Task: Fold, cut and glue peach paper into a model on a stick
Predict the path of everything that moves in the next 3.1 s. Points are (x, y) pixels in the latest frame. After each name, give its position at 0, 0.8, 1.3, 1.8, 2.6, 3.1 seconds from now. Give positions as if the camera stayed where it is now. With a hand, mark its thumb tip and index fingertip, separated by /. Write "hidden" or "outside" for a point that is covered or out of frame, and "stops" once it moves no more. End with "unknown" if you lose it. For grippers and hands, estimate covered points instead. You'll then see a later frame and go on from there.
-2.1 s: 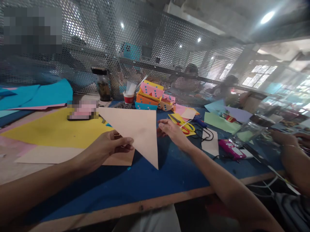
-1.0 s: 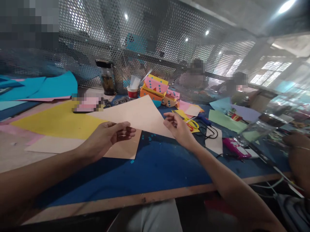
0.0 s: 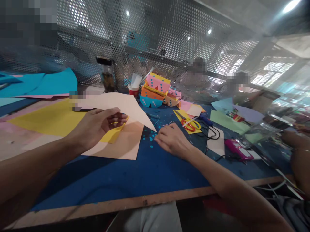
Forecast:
peach paper triangle: (120, 105) (134, 119) (149, 163) (147, 164) (148, 162) (147, 159)
left hand: (120, 109)/(121, 113) (134, 125)/(137, 131) (132, 181)/(143, 177) (135, 180)/(139, 181) (134, 179)/(135, 182) (134, 176)/(136, 178)
right hand: (155, 140)/(157, 141) (162, 132)/(157, 133) (172, 181)/(166, 182) (167, 181)/(167, 181) (167, 178)/(170, 181) (156, 178)/(157, 179)

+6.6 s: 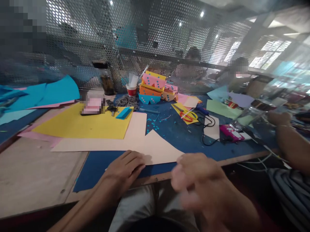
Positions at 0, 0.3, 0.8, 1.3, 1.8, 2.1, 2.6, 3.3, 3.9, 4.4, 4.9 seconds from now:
left hand: (143, 164)/(147, 165) (144, 164)/(146, 164) (139, 165)/(141, 164) (135, 167)/(136, 165) (133, 164)/(131, 164) (132, 163)/(130, 165) (134, 160)/(130, 164) (132, 162)/(127, 165) stops
right hand: (182, 231)/(178, 203) (166, 164)/(165, 161) (170, 161)/(170, 162) (174, 160)/(174, 161) (175, 159)/(176, 161) (175, 158)/(176, 161) (174, 157)/(176, 160) (175, 157)/(178, 160) (176, 157)/(179, 161) (178, 157)/(180, 160) (180, 157)/(182, 159)

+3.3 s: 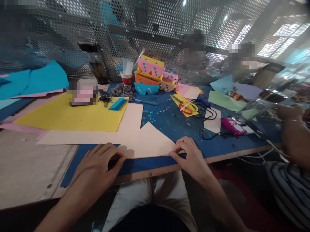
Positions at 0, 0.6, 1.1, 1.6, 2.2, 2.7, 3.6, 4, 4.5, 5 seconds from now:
left hand: (125, 156)/(121, 159) (123, 156)/(120, 160) (124, 156)/(121, 159) (124, 156)/(120, 159) (123, 156)/(120, 159) (123, 156)/(119, 159) (124, 156)/(120, 158) (122, 154)/(119, 155) (120, 154)/(117, 155) (118, 159)/(128, 158)
right hand: (172, 152)/(175, 155) (172, 152)/(176, 155) (175, 151)/(177, 154) (177, 151)/(178, 154) (180, 150)/(181, 153) (183, 150)/(184, 153) stops

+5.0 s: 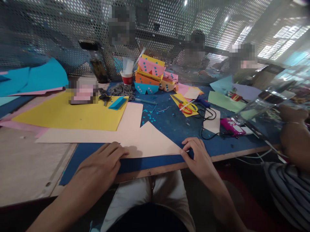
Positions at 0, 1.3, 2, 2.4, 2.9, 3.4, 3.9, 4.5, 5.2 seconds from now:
left hand: (117, 158)/(127, 157) (136, 153)/(134, 158) (136, 153)/(134, 158) (139, 152)/(134, 158) (139, 152)/(134, 158) (141, 151)/(134, 158) (140, 152)/(133, 158) (142, 153)/(133, 158) (137, 153)/(129, 158)
right hand: (184, 149)/(185, 152) (177, 149)/(176, 149) (151, 154)/(154, 155) (151, 154)/(154, 156) (152, 153)/(155, 155) (152, 153)/(154, 154) (156, 152)/(157, 154) (170, 151)/(170, 153) (182, 151)/(180, 152)

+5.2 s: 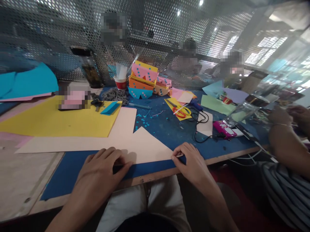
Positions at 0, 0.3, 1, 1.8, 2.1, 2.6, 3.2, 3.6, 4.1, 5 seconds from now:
left hand: (130, 160)/(121, 165) (126, 161)/(120, 164) (114, 160)/(106, 168) (108, 160)/(100, 167) (106, 161)/(97, 168) (97, 160)/(89, 167) (90, 162)/(85, 162) (91, 163)/(93, 160) (122, 186)/(127, 169) (125, 186)/(130, 166)
right hand: (176, 155)/(174, 157) (176, 155)/(175, 156) (176, 154)/(175, 156) (176, 154)/(175, 156) (176, 155)/(175, 157) (176, 155)/(175, 156) (180, 156)/(175, 155) (183, 157)/(175, 155) (183, 157)/(176, 155) (135, 181)/(133, 165)

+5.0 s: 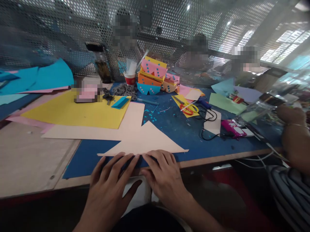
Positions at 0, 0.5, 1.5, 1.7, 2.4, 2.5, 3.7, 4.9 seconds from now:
left hand: (133, 175)/(138, 156) (132, 174)/(136, 155) (128, 178)/(126, 155) (122, 177)/(122, 155) (119, 158)/(122, 153) (119, 157)/(122, 154) (124, 157)/(123, 158) (121, 154)/(116, 156)
right hand: (142, 171)/(141, 155) (159, 162)/(156, 154) (175, 155)/(170, 154) (174, 154)/(171, 154) (173, 152)/(171, 153) (173, 151)/(171, 153) (164, 155)/(163, 156) (171, 149)/(176, 154)

